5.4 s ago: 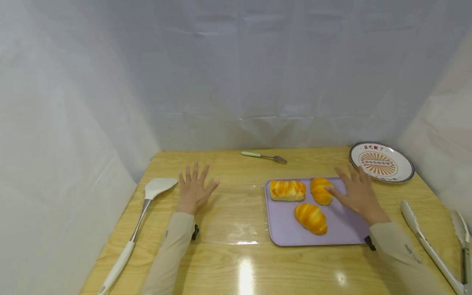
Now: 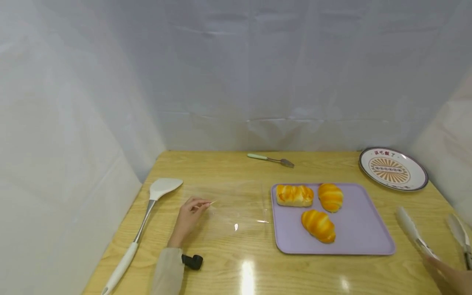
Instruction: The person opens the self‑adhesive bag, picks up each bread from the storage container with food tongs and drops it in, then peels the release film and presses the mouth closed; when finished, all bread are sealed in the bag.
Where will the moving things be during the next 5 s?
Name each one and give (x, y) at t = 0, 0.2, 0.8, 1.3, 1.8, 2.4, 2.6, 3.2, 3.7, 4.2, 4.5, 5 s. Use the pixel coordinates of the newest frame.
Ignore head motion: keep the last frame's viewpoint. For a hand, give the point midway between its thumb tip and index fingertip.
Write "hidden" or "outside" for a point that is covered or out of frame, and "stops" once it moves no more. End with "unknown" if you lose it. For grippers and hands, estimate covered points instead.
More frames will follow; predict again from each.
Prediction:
small golden croissant bread: (330, 197) (330, 197) (330, 197) (330, 196) (330, 191) (277, 196) (260, 203) (229, 215) (225, 214) (215, 217) stops
white and steel food tongs: hidden hidden (364, 220) (358, 220) (359, 216) (312, 217) (295, 219) (259, 218) (256, 216) (243, 218) stops

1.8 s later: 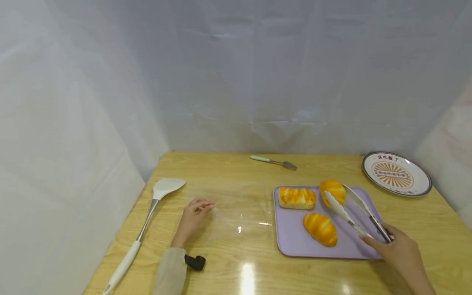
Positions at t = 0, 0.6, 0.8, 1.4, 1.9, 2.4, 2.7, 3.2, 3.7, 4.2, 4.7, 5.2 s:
small golden croissant bread: (333, 193) (280, 198) (262, 204) (231, 215) (227, 215) (217, 217) (218, 216) (217, 214) (218, 215) (216, 213) (212, 214) (209, 208)
white and steel food tongs: (361, 220) (314, 219) (297, 221) (261, 219) (258, 217) (245, 219) (245, 219) (246, 218) (250, 219) (250, 218) (243, 221) (240, 218)
left hand: (209, 202) (210, 203) (210, 203) (213, 205) (209, 204) (214, 203) (213, 201) (216, 203) (213, 202) (216, 204) stops
right hand: (360, 226) (315, 225) (298, 225) (266, 222) (262, 219) (249, 220) (248, 220) (247, 219) (255, 218) (254, 222) (247, 221) (243, 218)

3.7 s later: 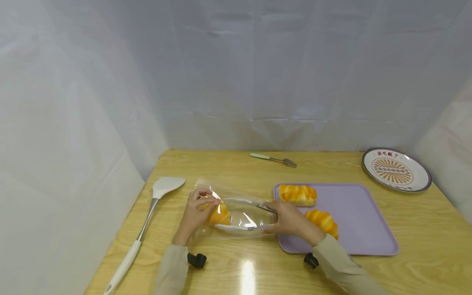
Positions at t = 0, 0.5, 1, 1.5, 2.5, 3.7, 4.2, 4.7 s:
small golden croissant bread: (218, 214) (217, 212) (213, 213) (210, 207) (210, 213) stops
white and steel food tongs: (251, 217) (251, 217) (244, 219) (241, 216) (247, 215) (347, 239) (360, 254) (360, 255)
right hand: (256, 216) (255, 220) (248, 220) (243, 216) (249, 218) (346, 243) (363, 259) (362, 261)

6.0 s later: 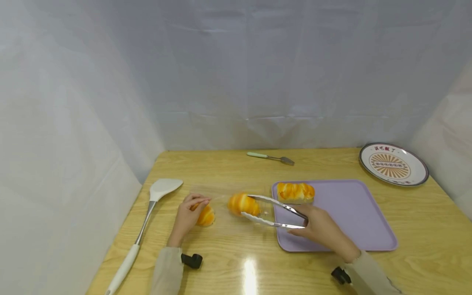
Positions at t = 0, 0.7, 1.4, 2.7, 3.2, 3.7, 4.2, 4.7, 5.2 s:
long golden croissant bread: (243, 205) (227, 205) (238, 203) (233, 197) stops
rectangular glazed bread loaf: (296, 193) (296, 193) (296, 193) (296, 193) (296, 193) (296, 193) (295, 193) (282, 198) (254, 211)
white and steel food tongs: (278, 214) (262, 209) (270, 210) (271, 205) (299, 209) (336, 210) (334, 211) (323, 214) (294, 222)
right hand: (280, 218) (267, 210) (273, 209) (272, 204) (299, 210) (333, 212) (332, 215) (324, 218) (297, 224)

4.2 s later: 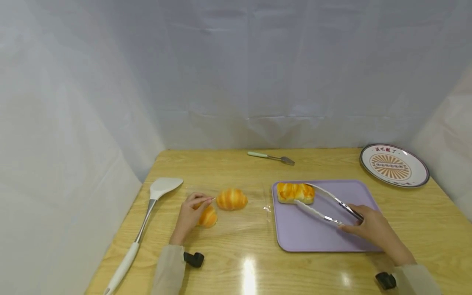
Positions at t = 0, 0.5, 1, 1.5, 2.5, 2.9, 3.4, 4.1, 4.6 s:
rectangular glazed bread loaf: (296, 193) (282, 198) (254, 210) (241, 217) (237, 217) (240, 214) (239, 215) (237, 216) (236, 217)
white and steel food tongs: (334, 211) (324, 214) (294, 222) (279, 221) (278, 221) (280, 219) (279, 222) (284, 219) (294, 219)
right hand: (333, 215) (324, 218) (297, 224) (283, 223) (281, 221) (283, 221) (282, 221) (287, 219) (297, 220)

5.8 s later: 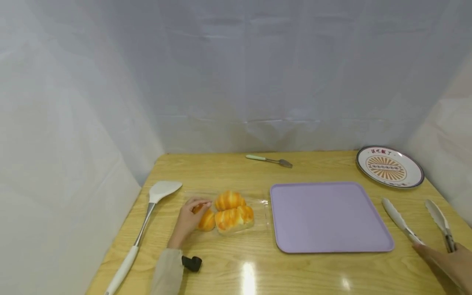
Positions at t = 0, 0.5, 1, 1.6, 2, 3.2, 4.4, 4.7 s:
clear self-adhesive plastic bag: (227, 214) (228, 214) (228, 214) (231, 216) (231, 207) (241, 183) stops
small golden croissant bread: (205, 220) (205, 220) (205, 220) (205, 220) (215, 222) (232, 199) (227, 197) (225, 203)
long golden croissant bread: (230, 201) (230, 201) (230, 201) (230, 201) (231, 194) (251, 206) (248, 205) (247, 211)
rectangular glazed bread loaf: (235, 219) (235, 219) (235, 219) (235, 219) (245, 208) (246, 187) (243, 184) (243, 191)
left hand: (206, 201) (207, 182) (237, 174) (241, 188) (230, 171) (206, 164) (196, 166) (198, 165)
right hand: (421, 247) (398, 217) (279, 215) (247, 226) (261, 208) (261, 169) (263, 162) (257, 163)

